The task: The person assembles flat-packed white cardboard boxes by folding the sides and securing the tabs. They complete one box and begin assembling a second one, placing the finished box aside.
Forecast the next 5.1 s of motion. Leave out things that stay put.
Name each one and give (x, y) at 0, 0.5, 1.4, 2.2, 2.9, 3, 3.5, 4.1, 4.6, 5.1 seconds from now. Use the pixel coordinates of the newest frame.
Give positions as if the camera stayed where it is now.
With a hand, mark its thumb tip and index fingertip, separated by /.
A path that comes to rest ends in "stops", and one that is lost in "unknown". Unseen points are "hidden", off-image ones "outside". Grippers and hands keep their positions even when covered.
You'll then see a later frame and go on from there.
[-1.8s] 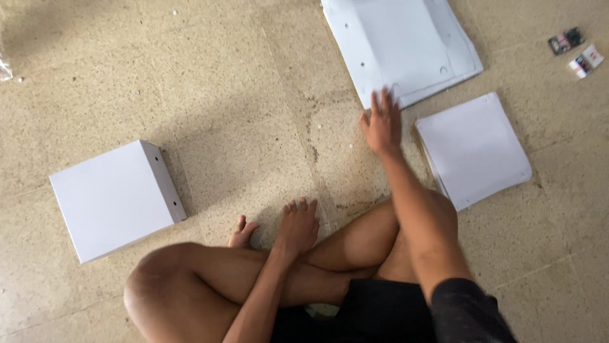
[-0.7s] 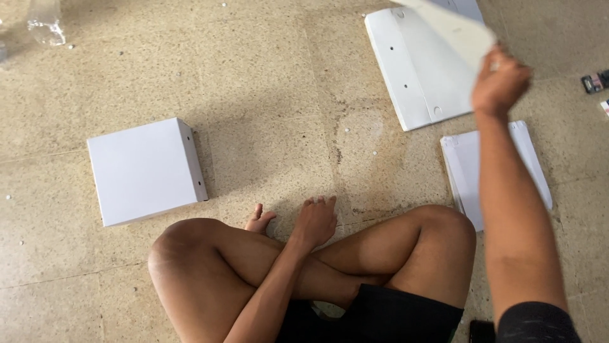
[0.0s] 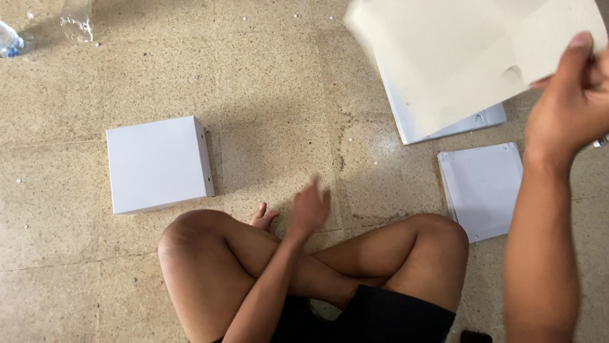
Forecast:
white cardboard box blank: (457, 52) (311, 157) (321, 147) (310, 153) (311, 147) (311, 147) (319, 139) (308, 147) (318, 143) (322, 143)
left hand: (328, 187)/(317, 172) (275, 180)/(256, 151) (291, 193)/(288, 167) (292, 184)/(284, 169) (304, 224)/(298, 174) (299, 225)/(294, 174) (296, 190)/(295, 189) (299, 202)/(308, 195) (306, 189)/(278, 164) (302, 195)/(287, 158)
right hand: (587, 40)/(560, 80) (380, 180)/(382, 180) (372, 178)/(373, 170) (343, 181)/(341, 176) (347, 204)/(351, 163) (344, 201)/(353, 160) (354, 180)/(356, 175) (347, 188)/(363, 160) (345, 187)/(359, 167) (345, 183)/(373, 160)

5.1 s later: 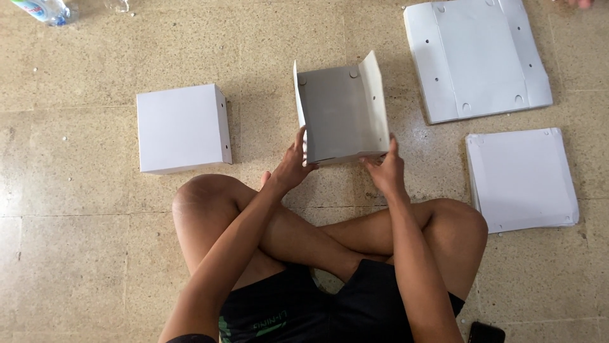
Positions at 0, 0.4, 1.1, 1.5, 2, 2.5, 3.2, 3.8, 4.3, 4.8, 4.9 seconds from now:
white cardboard box blank: (339, 114) (334, 105) (316, 141) (304, 145) (310, 134) (305, 127) (301, 126) stops
left hand: (316, 168)/(303, 129) (315, 161)/(311, 160) (337, 205)/(337, 197) (336, 183)/(328, 189) (337, 178)/(334, 171) (335, 169)/(338, 173) (335, 164)/(335, 168) (332, 164)/(334, 166) (336, 161)/(336, 162) (334, 168)/(337, 165) (333, 167)/(336, 163)
right hand: (360, 158)/(392, 136) (373, 153)/(403, 132) (370, 140)/(395, 121) (362, 146)/(365, 137) (363, 156)/(383, 133) (353, 158)/(357, 145) (346, 169)/(344, 163) (345, 166)/(346, 164) stops

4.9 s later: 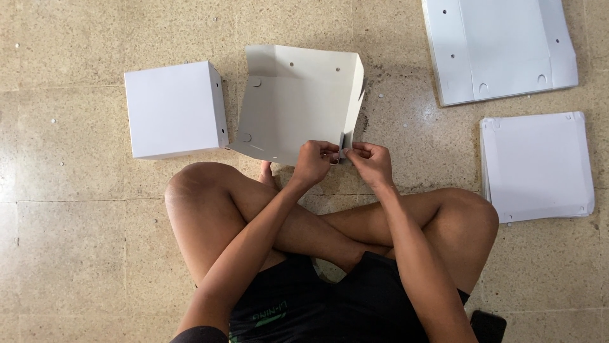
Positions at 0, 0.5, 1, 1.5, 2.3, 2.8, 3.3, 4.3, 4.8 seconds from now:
white cardboard box blank: (300, 107) (301, 107) (296, 107) (314, 120) (306, 125) (303, 123) (303, 125) (302, 123) (324, 112)
left hand: (336, 153)/(339, 149) (338, 154)/(342, 151) (337, 152)/(341, 147) (341, 176)/(342, 174) (357, 136)/(362, 120) (361, 122)/(363, 120) (364, 125)/(368, 121) (369, 127)/(369, 122) (372, 155)/(374, 145)
right hand: (345, 151)/(349, 146) (344, 150)/(351, 147) (347, 145)/(346, 146) (361, 135)/(373, 127) (371, 124)/(369, 129) (370, 124)/(368, 127) (371, 130)/(370, 133) (376, 131)/(370, 128) (383, 129)/(386, 119)

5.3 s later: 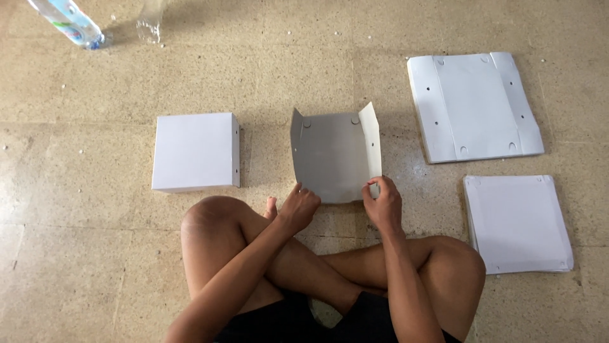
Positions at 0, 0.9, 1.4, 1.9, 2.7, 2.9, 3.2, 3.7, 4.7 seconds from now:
white cardboard box blank: (334, 156) (343, 152) (342, 156) (342, 163) (334, 194) stops
left hand: (310, 208)/(310, 207) (317, 196)/(295, 157) (313, 191)/(301, 164) (295, 181)/(286, 159) (304, 169)/(315, 157) (306, 171)/(313, 158) (309, 178)/(315, 162) (320, 182)/(320, 162) (317, 183)/(307, 152)
right hand: (368, 186)/(369, 184) (359, 196)/(373, 177) (348, 200)/(368, 187) (374, 185)/(399, 169) (381, 185)/(382, 170) (386, 189)/(387, 173) (390, 185)/(387, 177) (375, 183)/(369, 179) (356, 214)/(370, 179)

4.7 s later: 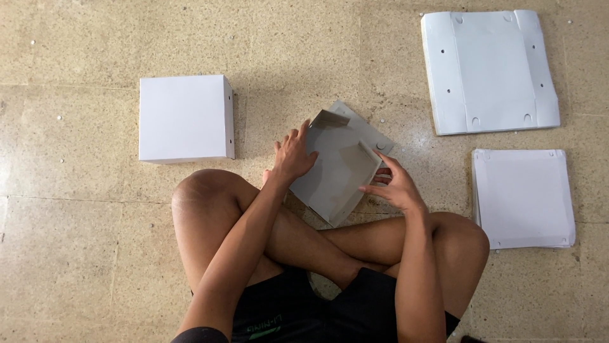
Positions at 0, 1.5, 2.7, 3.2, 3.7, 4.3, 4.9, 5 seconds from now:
white cardboard box blank: (337, 167) (319, 139) (312, 131) stops
left hand: (317, 155)/(306, 121) (340, 181)/(359, 158) (354, 167)/(353, 160) (346, 160)/(352, 159) (346, 163)/(348, 161) (346, 166)/(349, 163) stops
right hand: (359, 189)/(374, 151) (365, 171)/(386, 147) (355, 163)/(359, 152) (353, 161)/(357, 153) (351, 163)/(357, 156) (350, 165)/(356, 155) (354, 166)/(361, 160) (356, 165)/(361, 161)

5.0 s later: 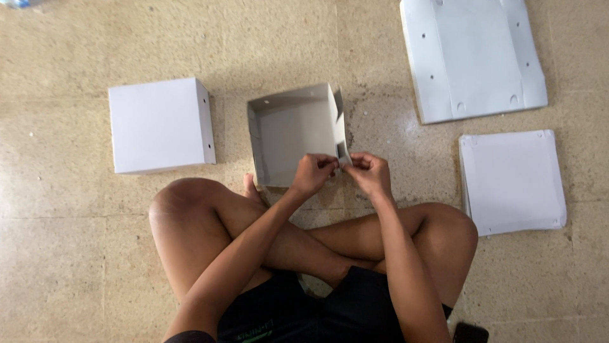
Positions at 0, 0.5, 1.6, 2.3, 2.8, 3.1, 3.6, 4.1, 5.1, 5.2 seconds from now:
white cardboard box blank: (296, 133) (286, 135) (304, 163) (306, 166) (306, 167) (304, 167) stops
left hand: (335, 164)/(337, 161) (335, 161)/(335, 155) (342, 149)/(345, 139) (343, 147)/(345, 147) (348, 149)/(348, 148) (346, 148)/(345, 147) (346, 143)/(344, 137) (346, 149)/(345, 146) (337, 144)/(345, 140) (341, 145)/(345, 140)
right hand: (341, 163)/(345, 158) (342, 156)/(338, 155) (358, 142)/(352, 146) (354, 148)/(355, 150) (353, 150)/(355, 152) (347, 152)/(348, 152) (345, 144)/(347, 148) (349, 149)/(352, 151) stops

